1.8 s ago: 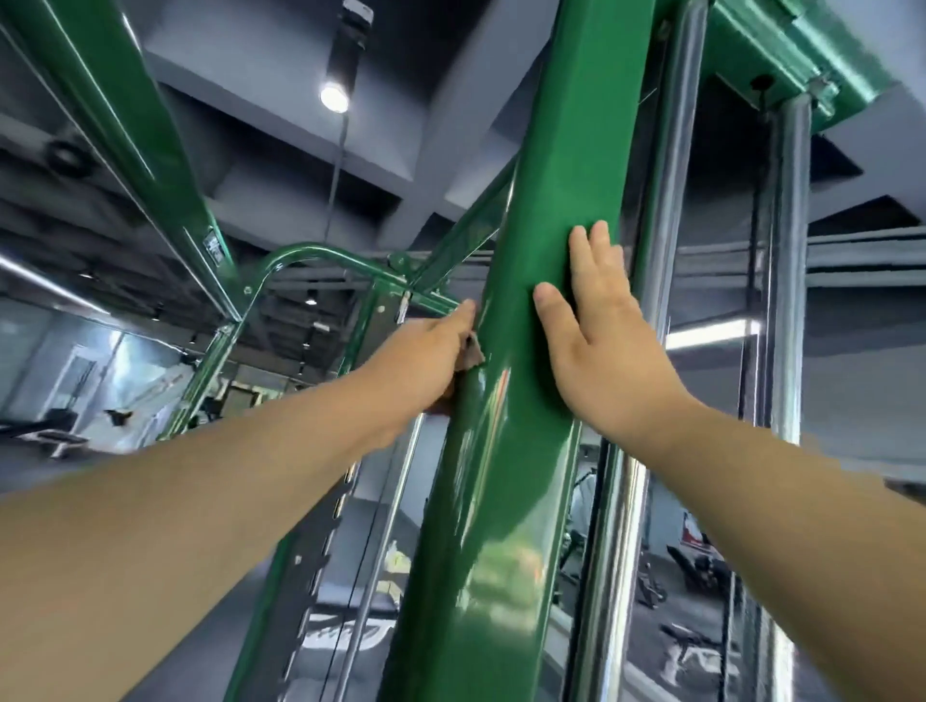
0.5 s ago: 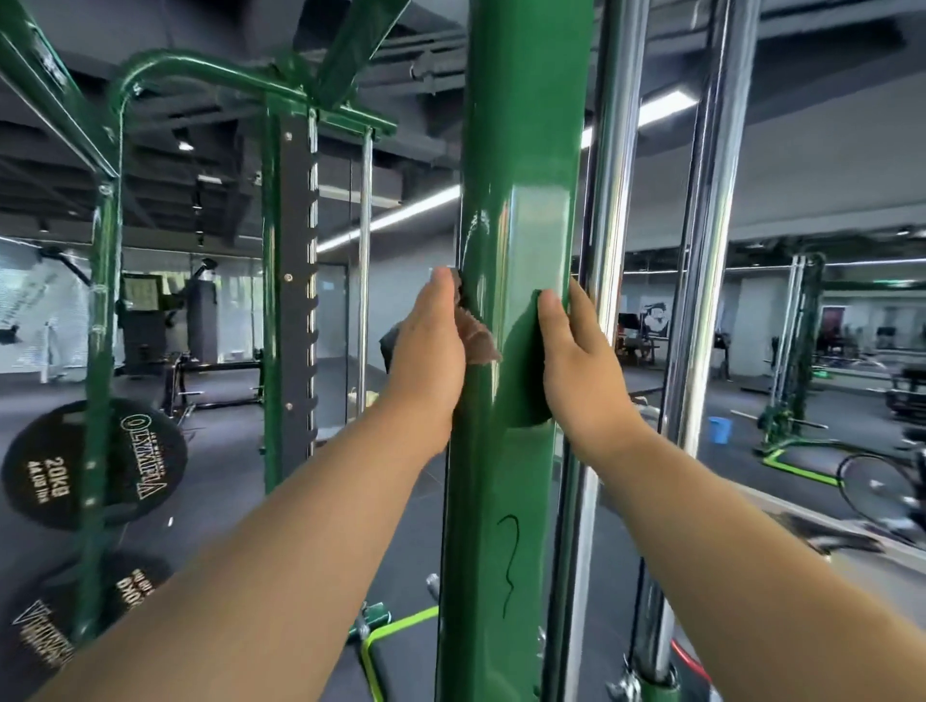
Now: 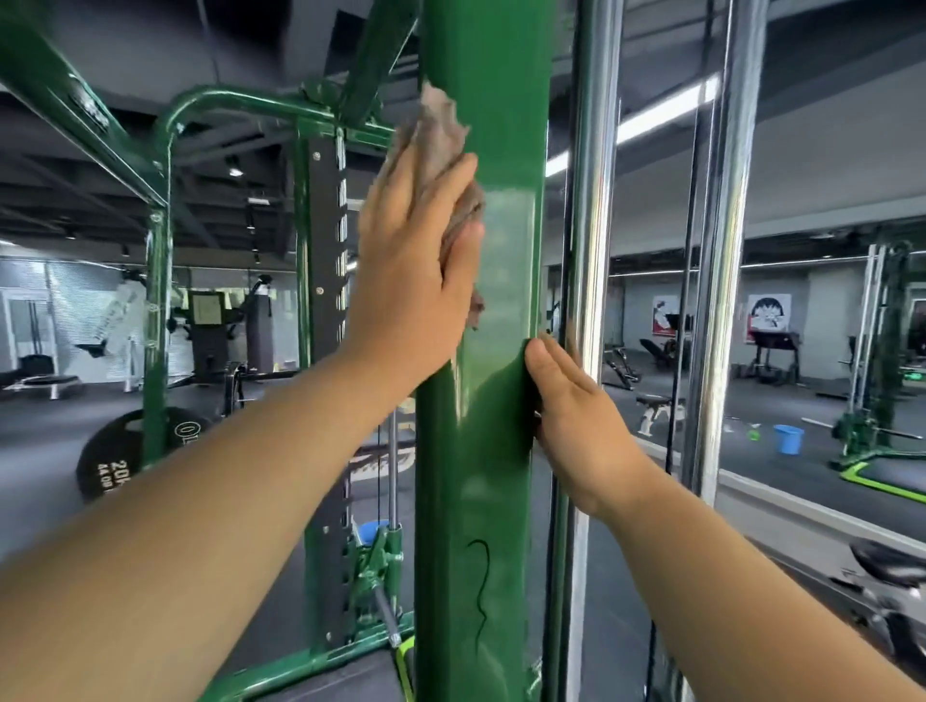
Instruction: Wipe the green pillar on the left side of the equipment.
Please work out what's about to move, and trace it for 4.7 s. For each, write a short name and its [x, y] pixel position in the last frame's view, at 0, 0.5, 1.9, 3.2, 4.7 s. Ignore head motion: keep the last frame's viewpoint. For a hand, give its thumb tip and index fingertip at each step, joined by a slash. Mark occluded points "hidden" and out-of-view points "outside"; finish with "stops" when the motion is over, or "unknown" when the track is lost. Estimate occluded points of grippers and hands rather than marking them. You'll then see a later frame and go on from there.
gray-brown cleaning cloth: [438, 166] [520, 204] [540, 532] [545, 392] [465, 500]
left hand: [467, 223]/[466, 167] [497, 310]/[530, 265] [430, 378]/[446, 387] [430, 387]/[456, 413] [377, 518]/[448, 525]
right hand: [525, 341]/[520, 327] [598, 433]/[568, 430] [551, 491]/[530, 512] [551, 338]/[518, 377] [483, 553]/[454, 490]

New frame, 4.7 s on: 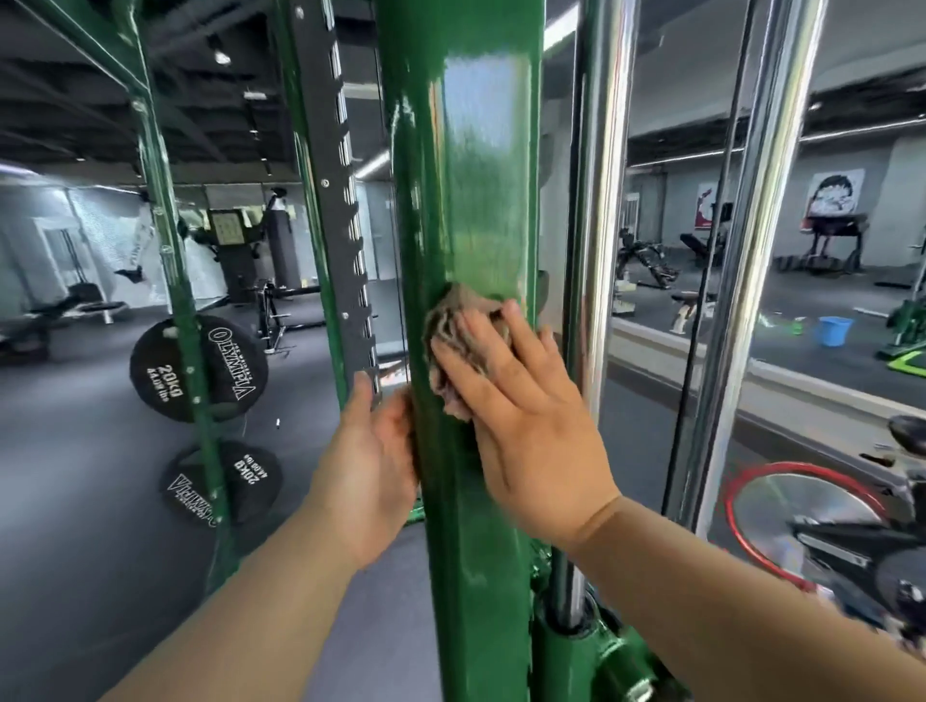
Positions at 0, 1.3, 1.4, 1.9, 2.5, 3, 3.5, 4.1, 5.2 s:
gray-brown cleaning cloth: [460, 340] [546, 435] [541, 307] [470, 301] [414, 358] [348, 322] [412, 360] [452, 418] [454, 550]
left hand: [374, 370]/[450, 378] [366, 416]/[440, 412] [372, 426]/[437, 417] [396, 430]/[446, 425] [382, 322]/[380, 288] [375, 311]/[350, 297] [389, 332]/[419, 330] [397, 339]/[436, 355] [384, 467]/[407, 446]
right hand: [483, 395]/[447, 326] [561, 360]/[510, 415] [584, 244]/[527, 262] [479, 356]/[495, 263] [453, 374]/[455, 277] [486, 338]/[525, 264] [498, 352]/[537, 288] [504, 354]/[540, 291] [529, 502]/[493, 488]

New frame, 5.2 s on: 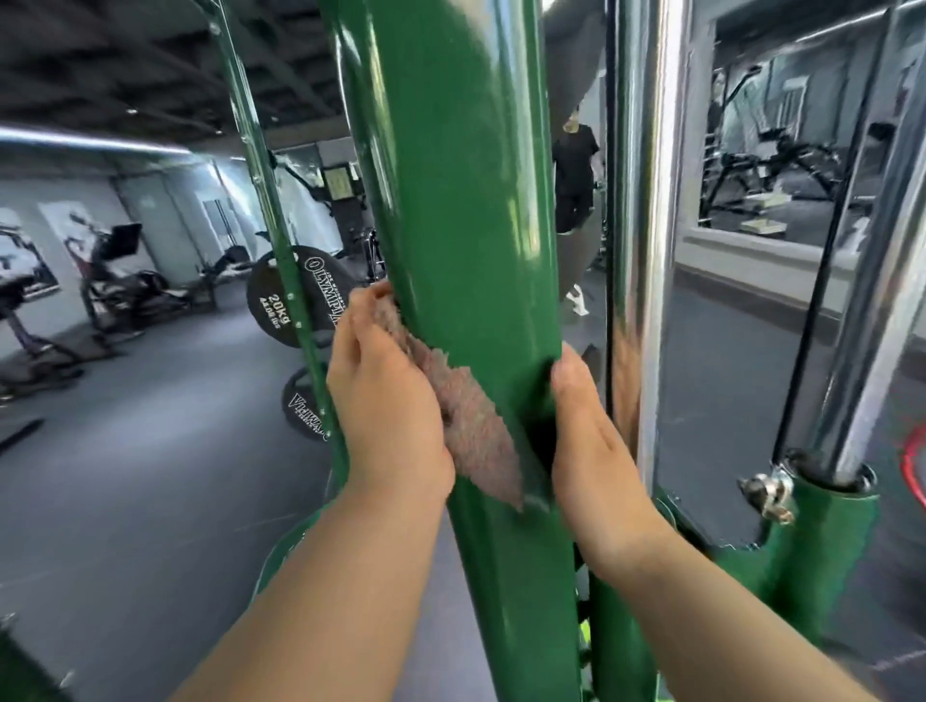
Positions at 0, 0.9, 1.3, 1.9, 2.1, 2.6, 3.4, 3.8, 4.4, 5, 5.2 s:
gray-brown cleaning cloth: [460, 412] [495, 520] [500, 512] [587, 411] [529, 526] [544, 528] [566, 501] [508, 592] [507, 627] [461, 575] [471, 590]
left hand: [368, 303]/[397, 279] [491, 504]/[471, 463] [489, 505]/[517, 464] [468, 495]/[462, 453] [473, 480]/[478, 433] [446, 475]/[462, 458] [443, 473]/[448, 408] [426, 515]/[491, 499] [507, 626]/[516, 607] [440, 523]/[472, 562] [480, 552]/[484, 594]
right hand: [556, 351]/[513, 338] [554, 511]/[516, 425] [560, 527]/[500, 494] [601, 437]/[591, 382] [508, 527]/[491, 498] [550, 531]/[540, 482] [555, 477]/[556, 512] [489, 613]/[471, 567] [545, 598]/[545, 596] unknown

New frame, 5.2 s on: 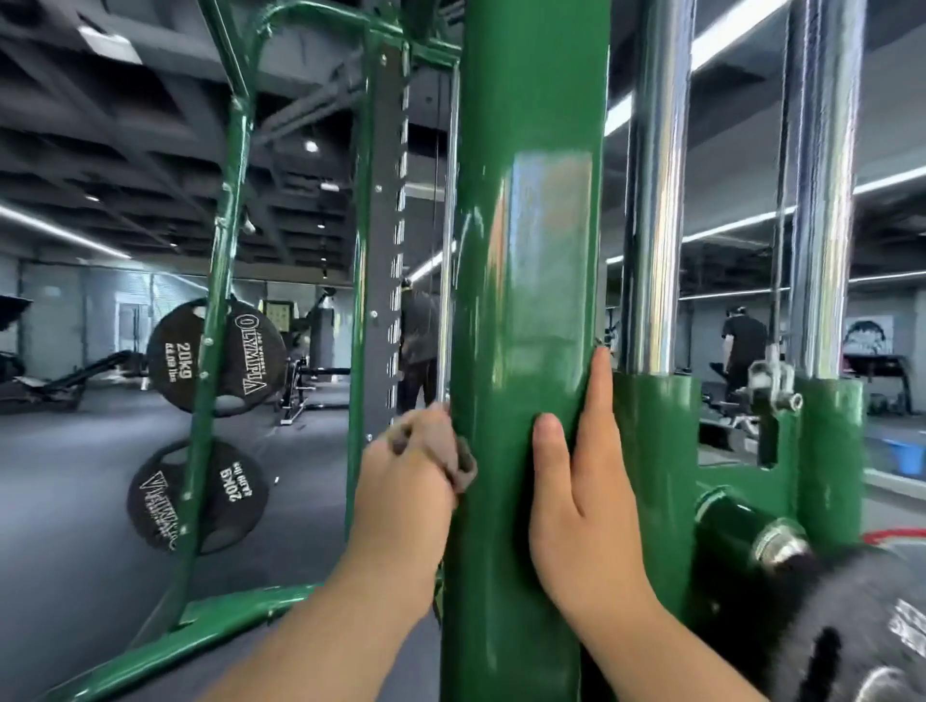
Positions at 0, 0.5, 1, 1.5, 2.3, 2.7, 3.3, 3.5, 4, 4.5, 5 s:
gray-brown cleaning cloth: [446, 452] [434, 448] [606, 488] [533, 507] [543, 557] [586, 545] [542, 628] [526, 699] outside outside outside
left hand: [465, 398]/[468, 445] [444, 408]/[466, 406] [640, 456]/[655, 437] [455, 390]/[477, 420] [434, 435]/[473, 481] [422, 448]/[458, 526] [429, 468]/[432, 454] [436, 610]/[451, 576] outside outside outside

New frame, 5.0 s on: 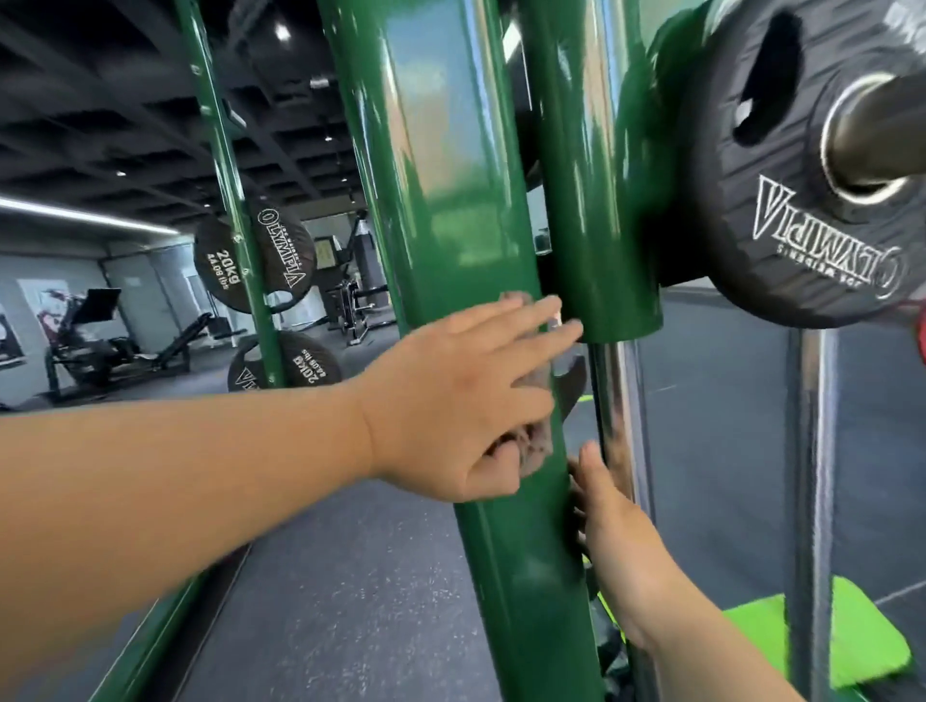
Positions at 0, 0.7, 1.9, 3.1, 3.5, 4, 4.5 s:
gray-brown cleaning cloth: [532, 412] [512, 317] [531, 583] [608, 398] [569, 418] [571, 433] [570, 434]
left hand: [504, 447]/[499, 416] [497, 347]/[528, 283] [481, 586]/[550, 571] [488, 450]/[469, 392] [479, 392]/[477, 395] [477, 399]/[479, 404] [480, 405]/[478, 408]
right hand: [578, 433]/[521, 458] [580, 406]/[520, 436] [617, 412]/[526, 437] [613, 417]/[616, 360] [579, 455]/[565, 388] [585, 467]/[559, 416] [576, 451]/[538, 428]

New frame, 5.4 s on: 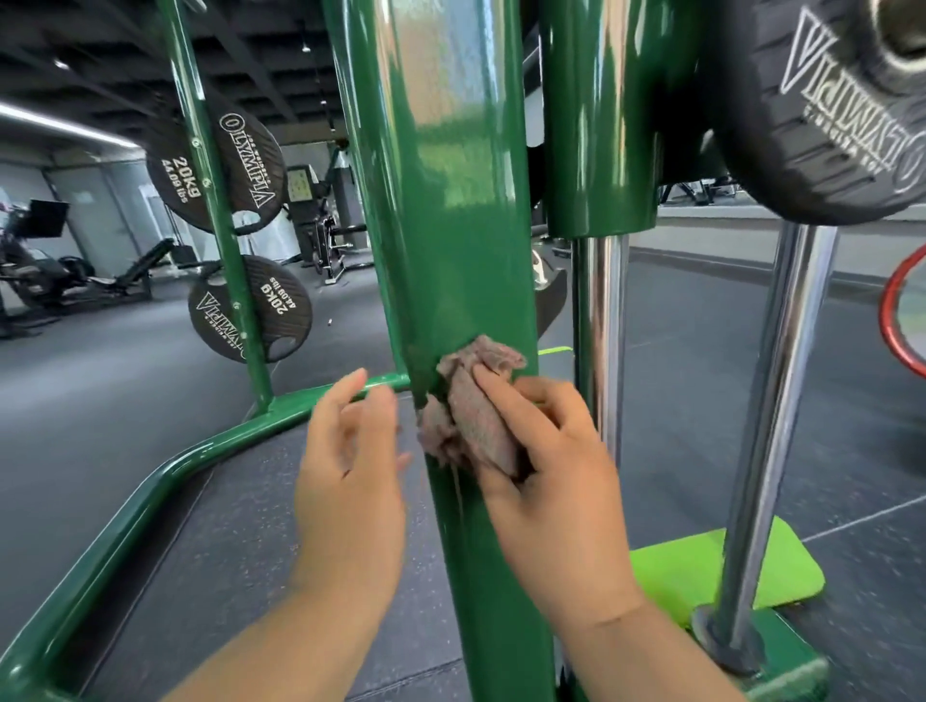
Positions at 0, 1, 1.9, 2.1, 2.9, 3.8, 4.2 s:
gray-brown cleaning cloth: [470, 408] [417, 452] [434, 537] [411, 519] [596, 378] [523, 476] [554, 598]
left hand: [395, 373]/[384, 356] [448, 380]/[480, 393] [477, 448]/[505, 487] [430, 483]/[458, 470] [487, 423]/[414, 356] [410, 383]/[465, 391] [415, 398]/[477, 392]
right hand: [488, 445]/[470, 357] [457, 402]/[526, 314] [514, 435]/[537, 366] [538, 453]/[538, 421] [582, 376]/[612, 361] [497, 474]/[515, 455] [542, 570]/[551, 580]

